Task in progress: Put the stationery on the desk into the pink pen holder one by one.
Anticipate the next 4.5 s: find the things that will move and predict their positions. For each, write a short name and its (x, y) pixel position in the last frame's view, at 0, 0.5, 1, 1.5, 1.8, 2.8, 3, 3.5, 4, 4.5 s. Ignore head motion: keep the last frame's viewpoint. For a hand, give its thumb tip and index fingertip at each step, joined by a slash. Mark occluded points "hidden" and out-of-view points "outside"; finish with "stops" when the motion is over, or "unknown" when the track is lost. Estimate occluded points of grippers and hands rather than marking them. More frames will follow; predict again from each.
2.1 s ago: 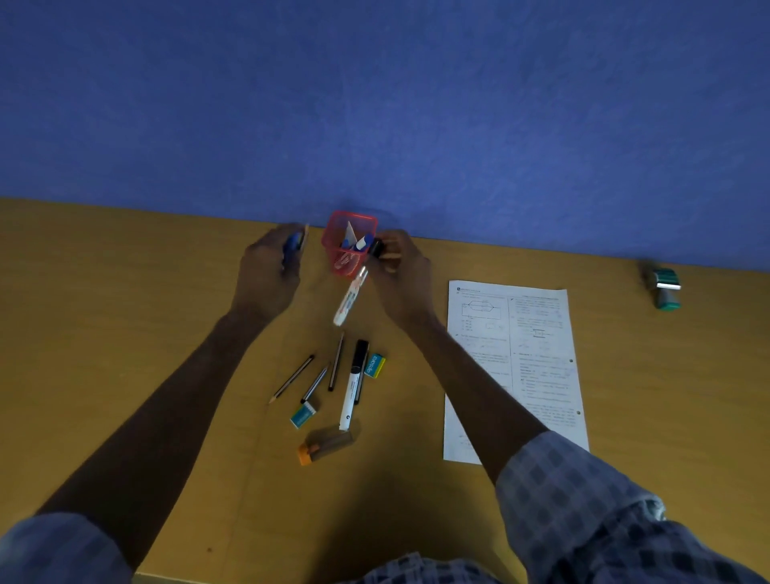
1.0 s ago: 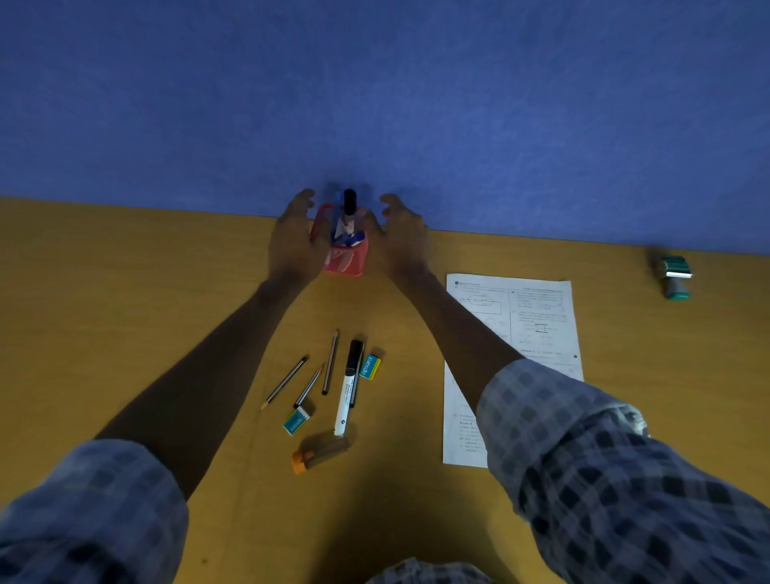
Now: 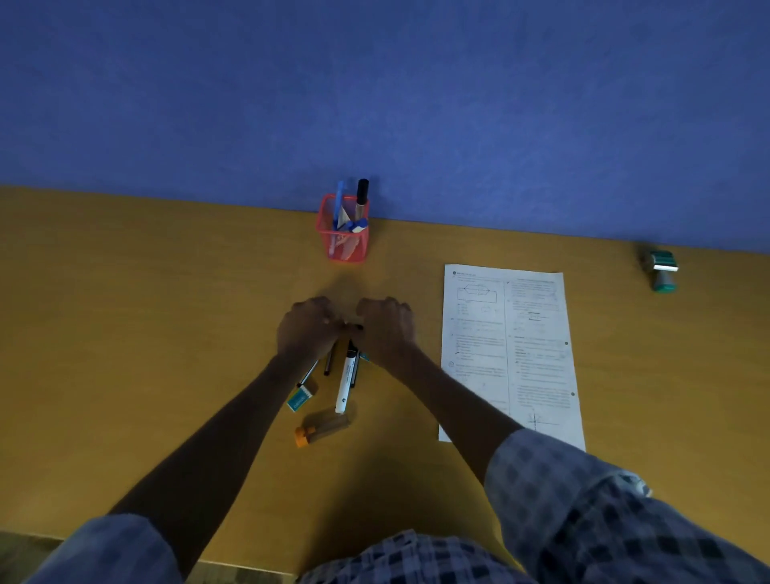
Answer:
white marker with black cap: (348, 373) (350, 366) (369, 221) (347, 217) (342, 225) stops
dark striped pencil: (330, 358) (319, 356) (310, 220) hidden hidden hidden hidden hidden hidden hidden
dark striped pencil: (355, 370) (355, 370) (355, 370) (355, 370) (355, 370) (355, 359) (359, 346) (365, 238) (365, 194) hidden
pair of striped pencils: (306, 374) (306, 374) (306, 374) (306, 374) (306, 374) (309, 346) (310, 322) (314, 245) (334, 193) hidden
left hand: (341, 320)/(336, 320) (335, 317)/(334, 316) (304, 201)/(308, 183) (330, 206)/(328, 199) (316, 226)/(302, 212) (315, 342)/(306, 342) (309, 340)/(305, 339) (310, 232)/(315, 231) (326, 179)/(330, 173) (326, 201)/(325, 185)
right hand: (347, 323)/(360, 316) (342, 326)/(361, 319) (389, 199)/(405, 187) (351, 207)/(357, 195) (361, 227)/(367, 202) (356, 327)/(362, 323) (357, 316)/(365, 311) (383, 218)/(383, 215) (374, 176)/(376, 173) (373, 192)/(374, 191)

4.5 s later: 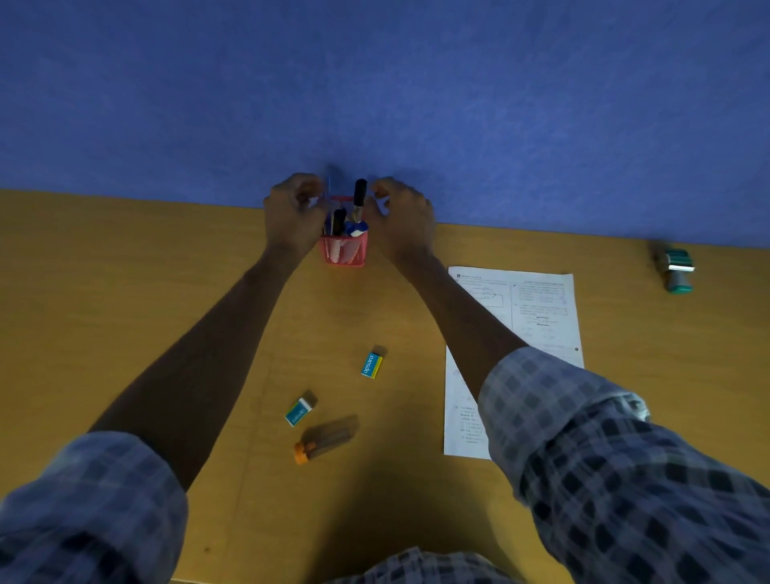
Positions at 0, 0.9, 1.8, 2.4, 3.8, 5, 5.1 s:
teal and white eraser: (298, 411) hidden (319, 213) hidden hidden hidden hidden
teal and yellow eraser: (372, 365) (370, 364) (371, 202) (355, 212) (360, 219) hidden hidden
clear tube with orange cap: (321, 444) (321, 444) (321, 444) (321, 444) (333, 393) (333, 206) (335, 205)
left hand: (322, 204)/(321, 186) (326, 395)/(305, 371) (322, 213)/(317, 211) (327, 209)/(316, 218) (325, 371)/(320, 367) (351, 232)/(332, 221) (351, 231)/(331, 220)
right hand: (372, 194)/(373, 193) (357, 365)/(376, 343) (367, 202)/(384, 198) (361, 198)/(370, 205) (340, 395)/(341, 389) (335, 192)/(342, 177) (339, 192)/(342, 178)

